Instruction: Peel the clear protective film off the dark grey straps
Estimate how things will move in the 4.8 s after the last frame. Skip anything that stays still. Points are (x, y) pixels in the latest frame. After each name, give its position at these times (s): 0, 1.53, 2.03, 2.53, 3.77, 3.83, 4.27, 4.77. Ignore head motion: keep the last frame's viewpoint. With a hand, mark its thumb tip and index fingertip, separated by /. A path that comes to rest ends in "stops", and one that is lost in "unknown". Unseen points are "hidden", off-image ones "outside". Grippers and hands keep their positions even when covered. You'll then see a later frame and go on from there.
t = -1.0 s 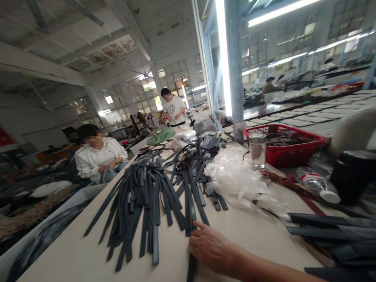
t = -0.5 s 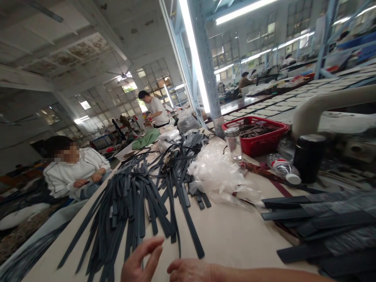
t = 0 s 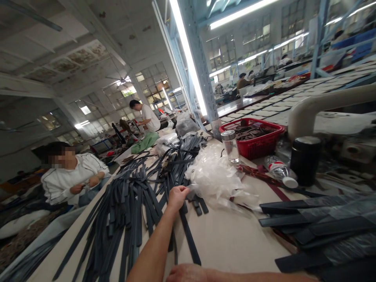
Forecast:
dark grey strap: (175, 251) (167, 256) (163, 251) (156, 262) (151, 263) (153, 261) (155, 268) outside
clear plastic film sleeve: (193, 186) hidden outside outside outside outside hidden outside
right hand: outside (161, 237)/(155, 239) (158, 243)/(154, 248) (151, 262)/(151, 268) (148, 272)/(150, 271) (149, 268)/(151, 268) (147, 271)/(156, 278) outside

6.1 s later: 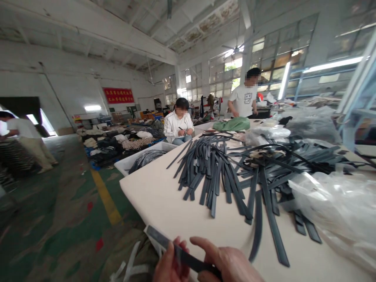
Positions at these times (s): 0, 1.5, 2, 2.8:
dark grey strap: (191, 261) (195, 267) (202, 266) (214, 275)
clear plastic film sleeve: hidden (168, 252) (176, 256) (190, 262)
right hand: (209, 275)/(190, 244) (211, 273)/(192, 250) (211, 270)/(196, 253) (227, 266)/(220, 274)

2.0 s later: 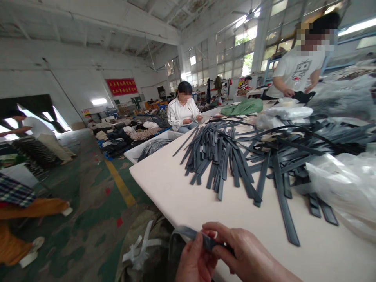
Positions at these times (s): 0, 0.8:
dark grey strap: (209, 243) (220, 251)
clear plastic film sleeve: (183, 233) (197, 239)
left hand: (197, 229)/(202, 229) (172, 222)/(181, 218)
right hand: (218, 248)/(202, 232) (234, 245)/(226, 252)

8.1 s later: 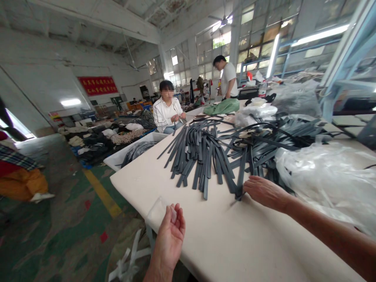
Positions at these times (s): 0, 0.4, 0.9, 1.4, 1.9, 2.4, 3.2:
dark grey strap: (251, 209) (241, 235) (225, 240) (219, 242) (198, 229) (190, 224) (191, 218)
clear plastic film sleeve: (156, 213) (155, 211) (157, 209) (164, 218) (146, 211) (141, 205) (148, 217)
left hand: (171, 209)/(172, 206) (168, 207)/(168, 205) (171, 206)/(171, 203) (185, 224)/(187, 223) (166, 223)/(169, 219) (166, 218)/(168, 215) (164, 218)/(166, 213)

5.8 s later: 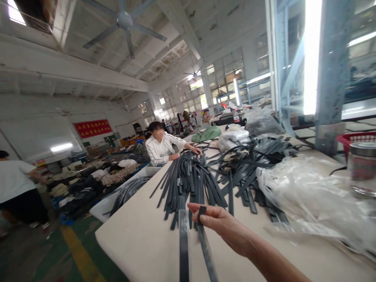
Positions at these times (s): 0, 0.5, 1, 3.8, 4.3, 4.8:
dark grey strap: (203, 239) (210, 240) (209, 262) hidden hidden hidden
clear plastic film sleeve: (206, 251) (214, 253) (218, 279) hidden hidden hidden
right hand: (199, 217)/(192, 219) (205, 208)/(194, 209) (192, 225)/(182, 228) unknown

